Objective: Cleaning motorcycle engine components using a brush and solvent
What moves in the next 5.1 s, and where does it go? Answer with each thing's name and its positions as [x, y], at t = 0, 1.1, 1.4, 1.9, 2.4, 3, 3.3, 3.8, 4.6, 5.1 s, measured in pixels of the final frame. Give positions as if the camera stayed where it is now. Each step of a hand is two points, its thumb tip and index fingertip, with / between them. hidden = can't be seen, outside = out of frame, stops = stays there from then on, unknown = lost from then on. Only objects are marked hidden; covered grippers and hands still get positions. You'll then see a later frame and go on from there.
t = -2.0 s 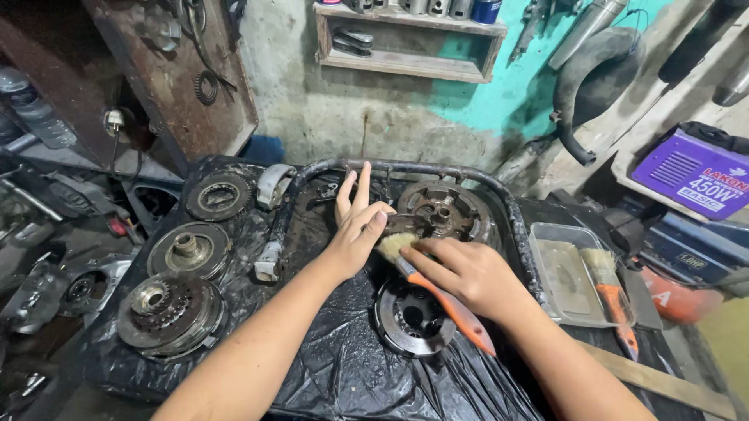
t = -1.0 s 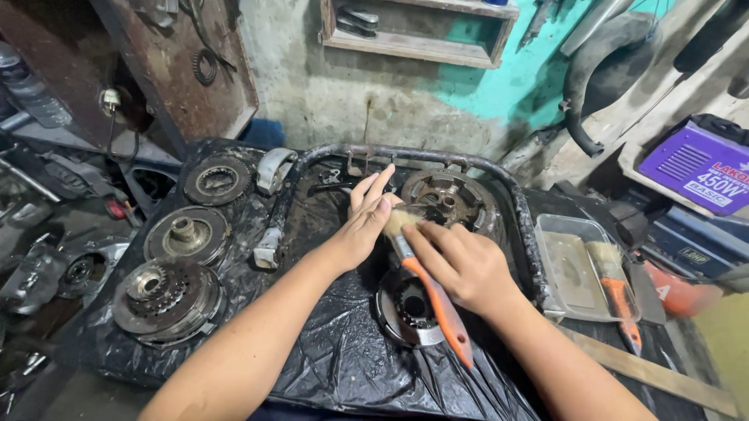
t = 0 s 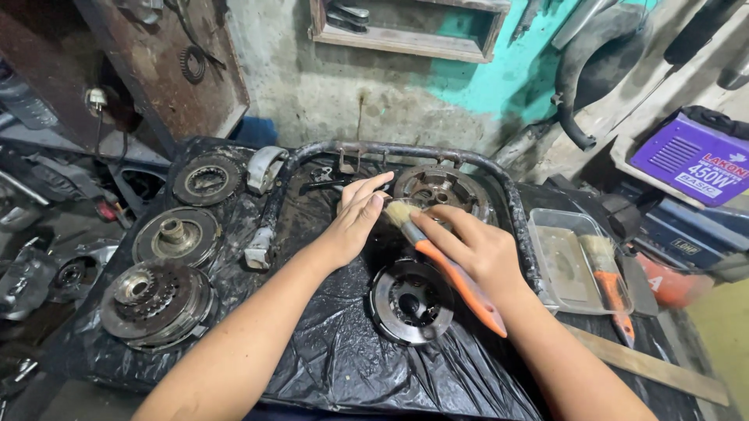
orange-handled paintbrush: [446, 264] [460, 260] [445, 261] [443, 260] [464, 263] [460, 262] [446, 268] [441, 267] [451, 266] [459, 263]
right hand: [425, 245]/[418, 217] [432, 246]/[428, 226] [420, 256]/[418, 241] [425, 261]/[424, 246] [440, 245]/[433, 226] [428, 248]/[424, 231] [418, 259]/[416, 245] [423, 257]/[416, 238] [434, 250]/[426, 228] [436, 248]/[428, 223]

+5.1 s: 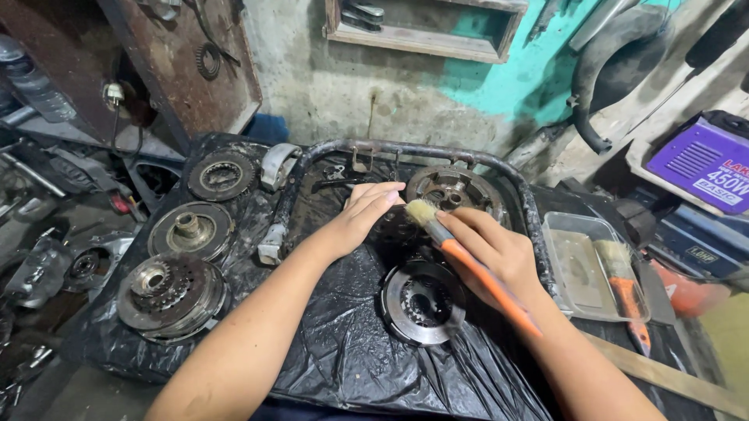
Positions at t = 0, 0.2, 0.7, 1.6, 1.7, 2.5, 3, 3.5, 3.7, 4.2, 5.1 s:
orange-handled paintbrush: [472, 264] [449, 265] [471, 257] [465, 256] [471, 256] [443, 261] [446, 272] [443, 271] [441, 274] [432, 254] [419, 269]
left hand: [386, 200]/[407, 192] [387, 198]/[409, 193] [387, 192]/[406, 203] [381, 188]/[398, 208] [380, 185]/[399, 207] [382, 190]/[399, 208] [382, 190]/[398, 207] [383, 190]/[399, 207] [383, 190]/[399, 208] [383, 189]/[400, 208] [368, 180]/[400, 215]
right hand: [448, 248]/[440, 223] [430, 264]/[422, 243] [440, 253]/[434, 232] [444, 251]/[437, 235] [447, 247]/[439, 228] [427, 263]/[422, 244] [431, 255]/[423, 237] [424, 259]/[418, 236] [422, 258]/[416, 236] [412, 257]/[414, 237] [409, 264]/[403, 253]

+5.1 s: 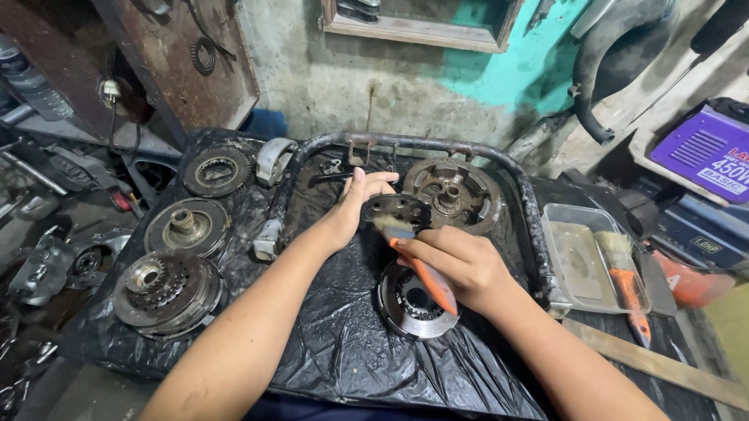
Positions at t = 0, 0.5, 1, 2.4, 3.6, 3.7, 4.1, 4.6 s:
orange-handled paintbrush: [415, 262] [407, 262] [422, 258] [433, 263] [431, 249] [433, 252] [445, 228] [446, 233]
left hand: [364, 172]/[398, 208] [370, 168]/[397, 206] [373, 171]/[397, 202] [371, 178]/[397, 190] stops
right hand: [405, 257]/[399, 246] [397, 254]/[392, 246] [406, 246]/[403, 241] [419, 250]/[417, 242] [422, 251]/[420, 242] [420, 254]/[421, 236] [426, 238]/[424, 218] [427, 242]/[423, 230]

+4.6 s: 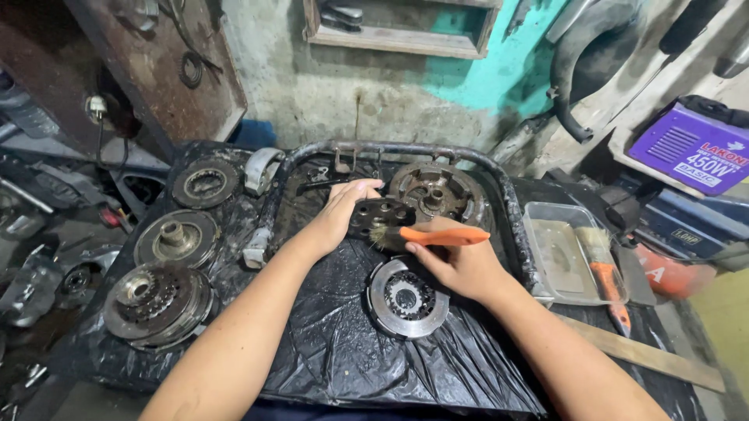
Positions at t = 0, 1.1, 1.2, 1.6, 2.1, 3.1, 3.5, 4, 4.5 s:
orange-handled paintbrush: [428, 236] [422, 262] [427, 268] [426, 263] [438, 260] [433, 260] [432, 264] [435, 252] [438, 256]

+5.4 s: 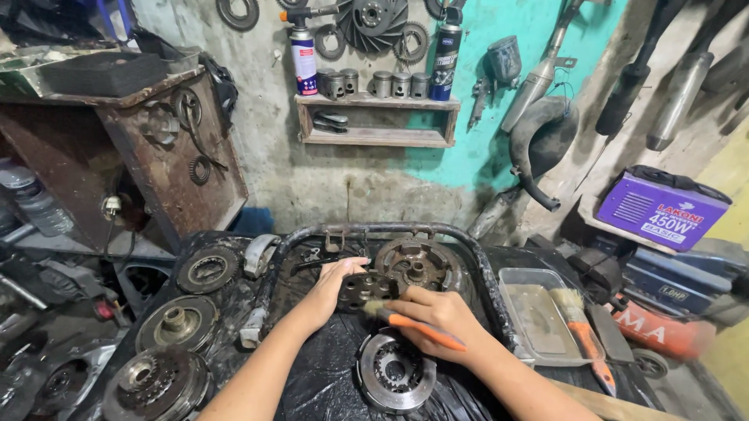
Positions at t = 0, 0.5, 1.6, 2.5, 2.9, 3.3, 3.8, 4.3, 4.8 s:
right hand: [396, 322]/[384, 305] [394, 321]/[385, 303] [393, 317]/[386, 295] [392, 316]/[386, 297] [387, 322]/[380, 304] [393, 314]/[384, 305] stops

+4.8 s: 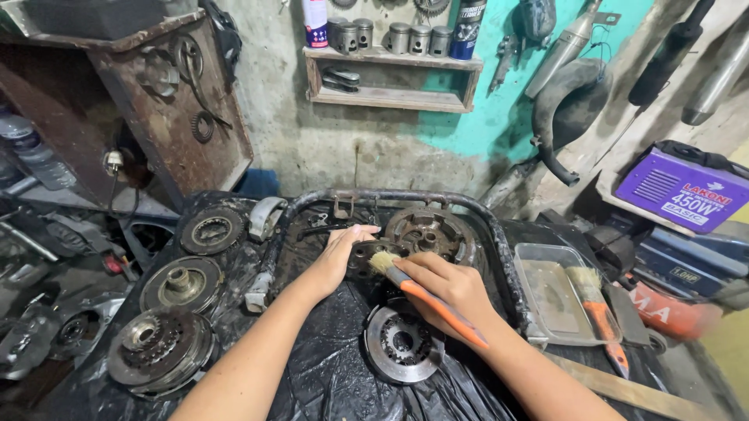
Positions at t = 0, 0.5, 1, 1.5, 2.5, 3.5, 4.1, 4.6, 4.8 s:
left hand: [356, 226]/[378, 248] [349, 227]/[371, 248] [353, 226]/[377, 250] [352, 225]/[381, 233] [352, 228]/[378, 247] [352, 229]/[380, 247] [354, 227]/[381, 242] [354, 225]/[378, 249] [357, 226]/[379, 248]
right hand: [404, 282]/[397, 268] [404, 287]/[394, 263] [405, 287]/[399, 266] [408, 291]/[402, 269] [415, 282]/[418, 277] [414, 282]/[419, 273] [406, 285]/[412, 282] [400, 288]/[403, 272] [400, 290]/[398, 276]

